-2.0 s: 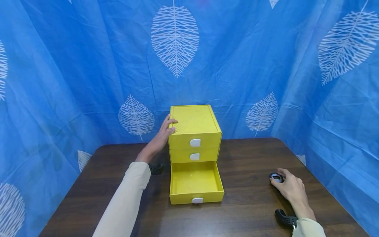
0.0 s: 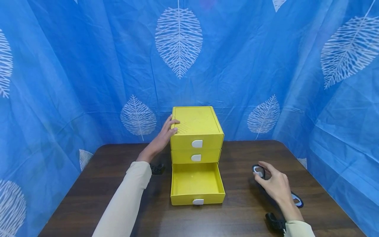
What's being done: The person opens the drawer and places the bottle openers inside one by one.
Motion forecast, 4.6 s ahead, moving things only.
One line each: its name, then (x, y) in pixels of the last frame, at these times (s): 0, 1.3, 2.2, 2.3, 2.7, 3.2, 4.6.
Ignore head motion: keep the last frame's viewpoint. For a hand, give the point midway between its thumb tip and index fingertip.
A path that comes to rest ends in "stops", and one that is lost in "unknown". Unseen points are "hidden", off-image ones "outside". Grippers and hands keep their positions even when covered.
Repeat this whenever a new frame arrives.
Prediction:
black and silver bottle opener: (261, 174) (241, 175) (230, 178) (228, 178) (221, 178) (215, 177) (211, 186)
right hand: (260, 169) (238, 170) (226, 173) (225, 173) (218, 173) (212, 173) (209, 171)

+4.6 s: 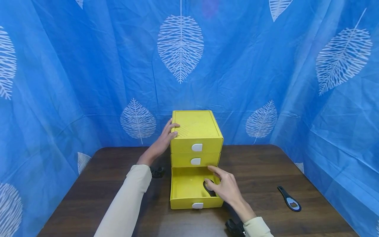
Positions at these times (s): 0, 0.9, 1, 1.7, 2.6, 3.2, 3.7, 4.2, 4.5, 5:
black and silver bottle opener: (290, 199) (290, 199) (290, 199) (290, 199) (290, 199) (290, 199) (290, 199) (287, 194) (285, 193) (277, 187)
right hand: (208, 174) (225, 175) (226, 175) (245, 177) (271, 178) (283, 183) (286, 191) (285, 193) (283, 191) (277, 184)

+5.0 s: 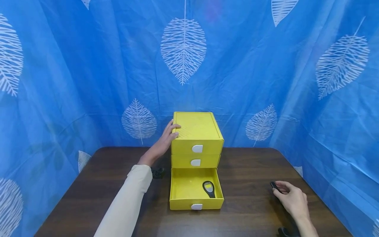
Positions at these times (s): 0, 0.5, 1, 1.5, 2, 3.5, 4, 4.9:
black and silver bottle opener: (277, 189) (270, 183) (258, 180) (238, 178) (223, 179) (195, 190) (192, 188) (192, 188)
right hand: (277, 187) (269, 181) (256, 176) (236, 176) (219, 177) (191, 180) (192, 180) (201, 193)

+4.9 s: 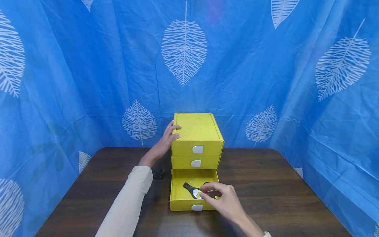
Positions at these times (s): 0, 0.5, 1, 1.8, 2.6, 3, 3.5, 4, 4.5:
yellow plastic drawer with white handle: (197, 194) (197, 194) (196, 195) (197, 194) (197, 187) (197, 184) (197, 182) (195, 180) hidden
right hand: (201, 195) (202, 207) (202, 209) (202, 208) (203, 197) (202, 192) (202, 188) (201, 184) unknown

